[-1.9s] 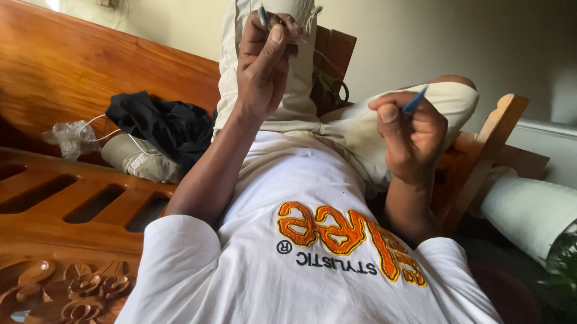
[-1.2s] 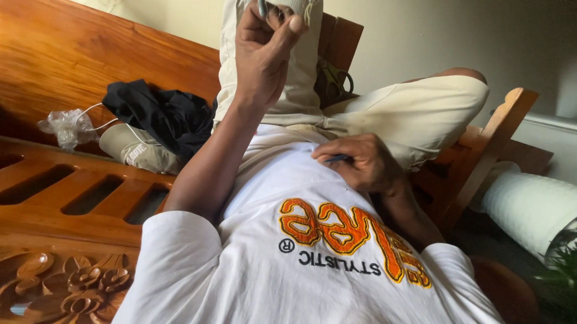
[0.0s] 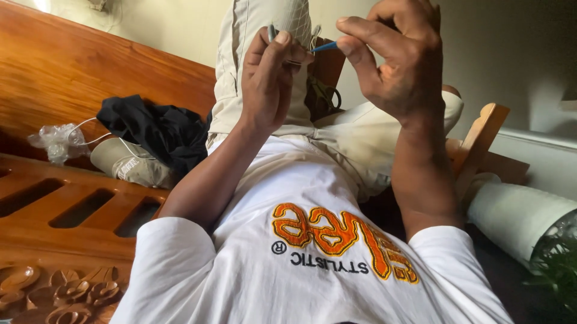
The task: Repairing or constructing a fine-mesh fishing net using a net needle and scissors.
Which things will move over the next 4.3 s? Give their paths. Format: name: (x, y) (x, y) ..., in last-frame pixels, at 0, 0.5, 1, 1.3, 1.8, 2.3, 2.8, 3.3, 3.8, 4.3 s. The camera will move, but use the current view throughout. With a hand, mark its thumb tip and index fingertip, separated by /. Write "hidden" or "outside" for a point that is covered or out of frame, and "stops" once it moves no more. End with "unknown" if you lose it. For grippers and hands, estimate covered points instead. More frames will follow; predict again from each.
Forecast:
blue net needle: (330, 46) (328, 53) (407, 113) (369, 87) (344, 118) (333, 131) (343, 114) hidden hidden hidden
green-handled scissors: (323, 95) (323, 95) (323, 95) (323, 95) (323, 95) (323, 95) (323, 95) (317, 93) (335, 89) (368, 81)
fine-mesh fishing net with sinkers: (293, 36) (306, 30) (308, 17) (300, 23) (287, 25) (283, 28) (294, 28) (302, 25) (306, 27) (306, 37)
left hand: (286, 39)/(282, 53) (304, 40)/(299, 59) (312, 32)/(315, 40) (289, 35)/(287, 42) (280, 35)/(274, 40) (291, 41)/(277, 45) (304, 38)/(285, 47) (319, 45)/(300, 37) (327, 50)/(309, 42) (325, 86)/(299, 56)
right hand: (343, 38)/(341, 25) (322, 76)/(342, 36) (391, 136)/(393, 139) (356, 90)/(354, 95) (334, 120)/(333, 136) (325, 131)/(333, 146) (334, 113)/(341, 125) (335, 108)/(333, 99) (339, 96)/(334, 77) (353, 85)/(378, 60)

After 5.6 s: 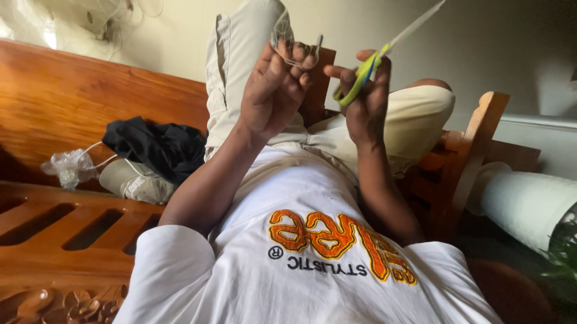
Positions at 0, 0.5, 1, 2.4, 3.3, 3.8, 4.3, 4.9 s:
green-handled scissors: (379, 56) (482, 25) (571, 91) outside (569, 69) outside outside (506, 43)
fine-mesh fishing net with sinkers: (293, 47) (369, 31) outside (503, 3) outside outside outside outside
left hand: (281, 61)/(285, 54) (332, 12)/(344, 41) outside (328, 31)/(332, 33) (439, 10)/(468, 36) outside/(423, 18) outside outside
right hand: (346, 71)/(359, 64) (445, 21)/(457, 12) (523, 67)/(535, 74) (551, 68)/(566, 70) (508, 57)/(526, 54) (531, 45)/(548, 42) (527, 37)/(542, 41) (438, 46)/(457, 49)

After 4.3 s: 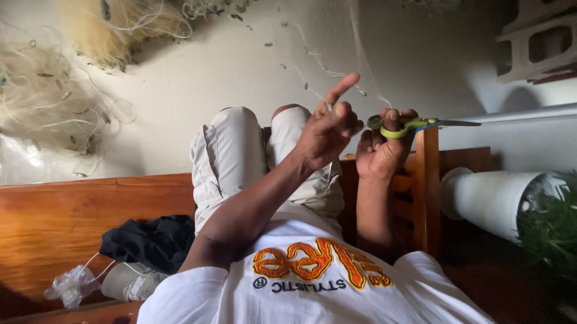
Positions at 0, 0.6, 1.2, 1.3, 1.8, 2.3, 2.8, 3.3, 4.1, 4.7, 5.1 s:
green-handled scissors: (418, 123) (371, 133) (298, 74) (284, 67) (305, 77) (285, 94) (278, 124) (280, 124) (286, 127) stops
fine-mesh fishing net with sinkers: (352, 76) (285, 87) (234, 117) (231, 117) (226, 127) (205, 140) (212, 142) (215, 140) (218, 140) stops
left hand: (344, 107)/(353, 76) (279, 96)/(288, 99) (210, 115)/(222, 122) (219, 115)/(218, 125) (232, 124)/(212, 131) (222, 135)/(195, 144) (238, 134)/(205, 144) (240, 131)/(208, 144) (239, 131)/(214, 141) (240, 133)/(218, 145) (243, 133)/(219, 145)
right hand: (395, 113)/(406, 112) (339, 131)/(354, 128) (276, 82)/(282, 77) (265, 79)/(269, 67) (269, 95)/(290, 75) (268, 99)/(282, 79) (283, 130)/(281, 106) (283, 128)/(282, 107) (284, 137)/(283, 110) (284, 134)/(282, 108) (290, 131)/(286, 107)

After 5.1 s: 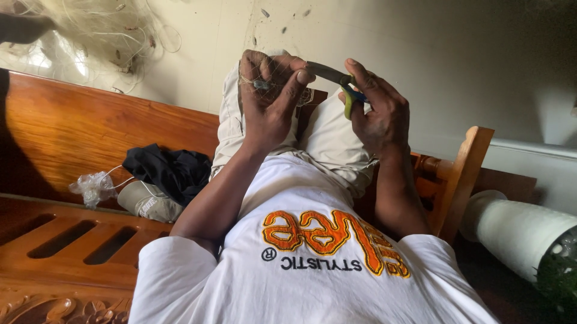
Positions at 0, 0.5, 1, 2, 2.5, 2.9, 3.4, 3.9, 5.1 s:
blue net needle: hidden hidden hidden (380, 80) (444, 28) (508, 44) (514, 37) (548, 54) hidden
green-handled scissors: (346, 84) (343, 91) (283, 149) (296, 154) stops
fine-mesh fishing net with sinkers: (274, 76) (225, 38) (143, 9) (274, 67) (325, 72) (278, 73) (248, 74) (244, 75) (238, 77)
left hand: (301, 73)/(272, 80) (239, 23)/(213, 37) outside (311, 78)/(276, 69) (377, 109)/(328, 76) (329, 74)/(294, 75) (295, 62)/(256, 70) (294, 65)/(249, 74) (287, 66)/(241, 77)
right hand: (345, 92)/(351, 61) (338, 107)/(342, 76) (304, 157)/(289, 139) (388, 82)/(379, 83) (468, 16)/(450, 23) (551, 30)/(527, 37) (508, 46)/(504, 31) (536, 67)/(532, 49) (556, 98)/(542, 101)

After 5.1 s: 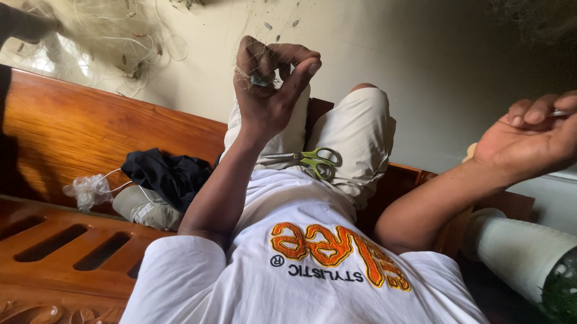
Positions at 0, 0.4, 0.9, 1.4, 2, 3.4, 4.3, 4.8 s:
blue net needle: hidden (409, 73) (386, 44) (368, 43) (360, 48) (356, 58) (351, 66) (336, 73)
fine-mesh fishing net with sinkers: (266, 72) (280, 69) (268, 57) (270, 62) (265, 69) (275, 81) stops
left hand: (316, 63)/(269, 72) (327, 65)/(277, 67) (288, 47)/(270, 60) (303, 63)/(269, 62) (292, 67)/(261, 66) (310, 81)/(274, 79) stops
right hand: (576, 106)/(560, 109) (370, 89)/(390, 51) (349, 45)/(354, 47) (335, 48)/(338, 54) (334, 58)/(332, 62) (331, 71)/(331, 82) (324, 81)/(327, 85) (334, 64)/(342, 62)

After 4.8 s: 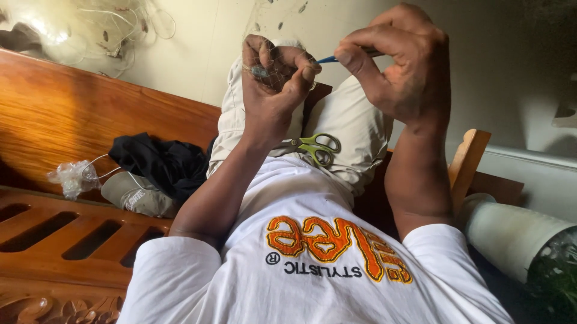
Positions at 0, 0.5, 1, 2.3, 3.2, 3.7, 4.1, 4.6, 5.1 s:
blue net needle: (338, 58) (317, 57) (299, 188) (364, 112) (344, 146) (338, 190) (352, 131) (323, 45) (321, 56)
fine-mesh fishing net with sinkers: (270, 67) (288, 47) (287, 37) (272, 36) (250, 36) (252, 50) (251, 55) (257, 69) (264, 69)
left hand: (311, 70)/(268, 67) (333, 63)/(293, 47) (325, 47)/(287, 38) (310, 42)/(271, 37) (279, 34)/(251, 33) (298, 51)/(248, 43) (285, 70)/(247, 48) (287, 100)/(251, 66) (273, 92)/(258, 63)
right hand: (337, 47)/(345, 45) (324, 77)/(322, 30) (307, 181)/(294, 171) (354, 113)/(348, 115) (329, 140)/(339, 154) (318, 183)/(323, 184) (349, 150)/(334, 132) (331, 32)/(344, 26) (326, 42)/(342, 43)

